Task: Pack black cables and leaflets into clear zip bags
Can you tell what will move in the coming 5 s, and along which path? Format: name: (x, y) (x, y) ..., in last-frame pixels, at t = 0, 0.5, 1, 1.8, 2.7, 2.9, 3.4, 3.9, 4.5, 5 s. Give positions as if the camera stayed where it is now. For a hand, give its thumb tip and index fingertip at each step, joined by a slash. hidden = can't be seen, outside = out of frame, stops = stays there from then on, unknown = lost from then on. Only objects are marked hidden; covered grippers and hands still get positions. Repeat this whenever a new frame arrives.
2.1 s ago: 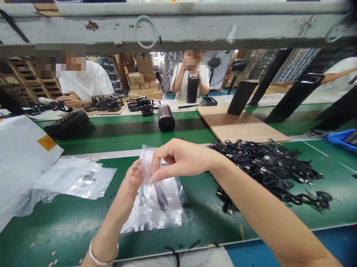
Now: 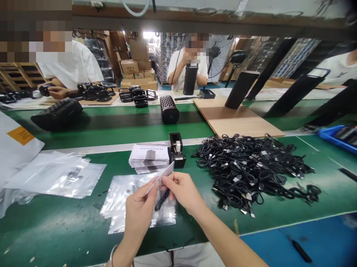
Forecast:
white printed leaflet: (150, 153) (150, 153) (146, 153) (144, 193) (201, 186) (201, 192) (208, 200) (199, 192) (191, 213) (185, 209)
clear zip bag: (134, 202) (134, 202) (134, 202) (134, 202) (146, 198) (146, 197) (147, 196) (146, 196) (146, 198) (147, 200)
right hand: (163, 178)/(166, 190) (173, 188)/(175, 182) (155, 171)/(154, 158) (164, 190)/(158, 192) (209, 184)/(212, 187) (215, 193)/(213, 192) (222, 197)/(221, 203) (213, 196)/(212, 202) (203, 211)/(207, 221) (196, 209)/(197, 216)

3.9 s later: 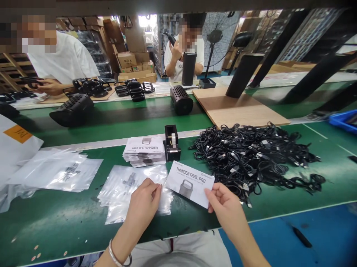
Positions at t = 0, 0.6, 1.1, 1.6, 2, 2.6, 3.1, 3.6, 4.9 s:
white printed leaflet: (190, 184) (182, 204) (173, 201) (139, 188) (139, 188) (136, 190) hidden hidden (157, 191)
clear zip bag: (136, 189) (136, 192) (136, 193) (140, 190) (141, 189) (140, 191) (137, 193) (115, 204) (149, 192)
coiled black cable: hidden hidden hidden hidden (200, 171) (158, 188) (159, 194) hidden (157, 195)
left hand: (160, 186)/(160, 198) (163, 196)/(162, 194) (160, 197)/(161, 200) (157, 192)/(156, 193) (162, 191)/(161, 194) (156, 193)/(157, 196) (153, 197)/(155, 201) (133, 183)/(138, 186) (142, 178)/(145, 181)
right hand: (205, 188)/(206, 193) (196, 203)/(200, 211) (188, 201)/(189, 207) (199, 183)/(193, 180) (205, 176)/(201, 172) (162, 185)/(160, 186) (161, 186)/(161, 188) (138, 206)/(140, 204) (178, 174)/(176, 168)

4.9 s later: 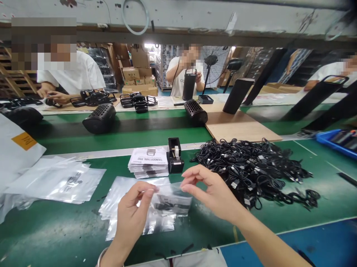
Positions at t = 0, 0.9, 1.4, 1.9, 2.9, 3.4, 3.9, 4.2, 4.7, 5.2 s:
white printed leaflet: (169, 202) (168, 194) (170, 193) (161, 197) (148, 198) hidden hidden hidden hidden hidden
clear zip bag: (169, 200) (168, 196) (170, 203) (161, 204) (150, 211) hidden hidden hidden hidden hidden
coiled black cable: (167, 206) (165, 195) (166, 209) (159, 211) (151, 221) hidden hidden hidden hidden hidden
white printed leaflet: (149, 156) (149, 156) (149, 156) (149, 156) (149, 156) (147, 157) (147, 158) (147, 157) (148, 208) (193, 196)
clear zip bag: (129, 200) (129, 200) (129, 200) (129, 200) (129, 200) (129, 200) (129, 200) (129, 200) (129, 200) (142, 197)
left hand: (152, 189)/(155, 191) (156, 190)/(156, 188) (156, 186)/(157, 177) (156, 193)/(156, 194) (142, 199)/(140, 198) unknown
right hand: (186, 186)/(185, 180) (179, 188)/(178, 193) (190, 186)/(181, 191) (177, 157)/(178, 162) (155, 209)/(171, 220) (157, 169)/(155, 165) (159, 165)/(158, 164) (160, 162)/(160, 163) (167, 210)/(167, 186) (199, 194)/(196, 192)

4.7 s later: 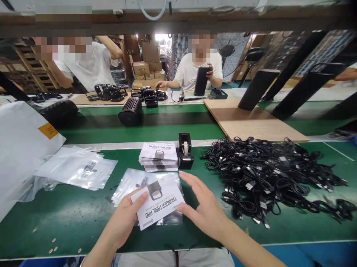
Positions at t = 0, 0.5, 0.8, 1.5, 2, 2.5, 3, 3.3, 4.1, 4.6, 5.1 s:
white printed leaflet: (158, 200) (204, 193) (205, 192) (192, 202) (185, 194) (184, 201) (164, 191) (158, 198) (158, 198) (159, 208) (161, 225)
clear zip bag: (137, 187) (150, 193) (151, 191) (150, 191) (149, 194) (147, 196) (158, 196) (156, 198) (156, 199) (151, 196) (159, 226)
coiled black cable: hidden hidden hidden hidden hidden hidden hidden hidden (178, 192) (172, 208) (158, 250)
left hand: (150, 191)/(155, 184) (172, 195)/(168, 195) (169, 193)/(162, 192) (162, 193)/(164, 197) (170, 205)/(168, 201) (169, 201)/(167, 200) (171, 201)/(171, 206) (172, 200)/(170, 204) (172, 199)/(172, 202) (144, 184)/(146, 188) (158, 236)/(171, 195)
right hand: (178, 205)/(177, 181) (211, 192)/(206, 189) (212, 193)/(207, 189) (198, 195)/(196, 200) (194, 190)/(194, 196) (196, 203)/(196, 210) (169, 200)/(169, 201) (218, 201)/(217, 193) (183, 192)/(184, 193) (152, 200)/(153, 203) outside/(163, 258)

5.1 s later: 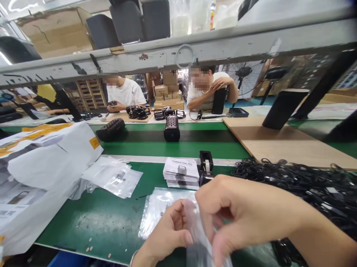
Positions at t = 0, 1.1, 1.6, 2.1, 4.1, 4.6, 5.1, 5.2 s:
white printed leaflet: (198, 234) (186, 208) (188, 203) (186, 207) hidden hidden hidden hidden
clear zip bag: (198, 231) (186, 210) (188, 209) (188, 214) hidden hidden hidden hidden
coiled black cable: (198, 254) (185, 218) (189, 219) (189, 222) hidden hidden hidden hidden
white printed leaflet: (181, 168) (181, 168) (181, 168) (181, 168) (167, 227) (202, 223) (234, 219) (231, 222)
clear zip bag: hidden hidden hidden hidden (175, 202) (173, 216) (176, 211) (176, 211)
left hand: (196, 242)/(201, 210) (181, 196)/(187, 197) (189, 194)/(187, 192) (189, 198)/(188, 197) (155, 220)/(166, 220) (190, 213)/(193, 212) (201, 216)/(197, 219) (197, 213)/(196, 220)
right hand: (212, 263)/(207, 256) (204, 194)/(199, 199) (212, 192)/(203, 197) (210, 171)/(208, 175) (184, 236)/(175, 232) unknown

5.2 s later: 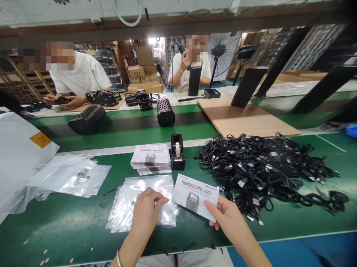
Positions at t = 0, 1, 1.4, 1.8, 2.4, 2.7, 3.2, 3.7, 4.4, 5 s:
white printed leaflet: (195, 197) (189, 204) (189, 214) (194, 203) (186, 210) (184, 221) (163, 207) (144, 200) (144, 200) (141, 200)
coiled black cable: hidden hidden hidden hidden hidden hidden hidden (231, 194) (171, 203) (164, 212)
left hand: (165, 197)/(165, 203) (163, 202)/(164, 207) (163, 204)/(165, 202) (164, 204)/(164, 207) (161, 204)/(164, 203) (166, 208)/(165, 206) (163, 205)/(164, 210) (164, 201)/(164, 204) (164, 202)/(165, 207) (158, 204)/(160, 206)
right hand: (204, 200)/(200, 197) (196, 206)/(194, 204) (197, 215)/(195, 216) (201, 206)/(199, 204) (196, 212)/(193, 211) (194, 220)/(192, 225) (176, 211)/(177, 215) (228, 198)/(233, 203) (177, 207)/(177, 210) (174, 212)/(174, 214)

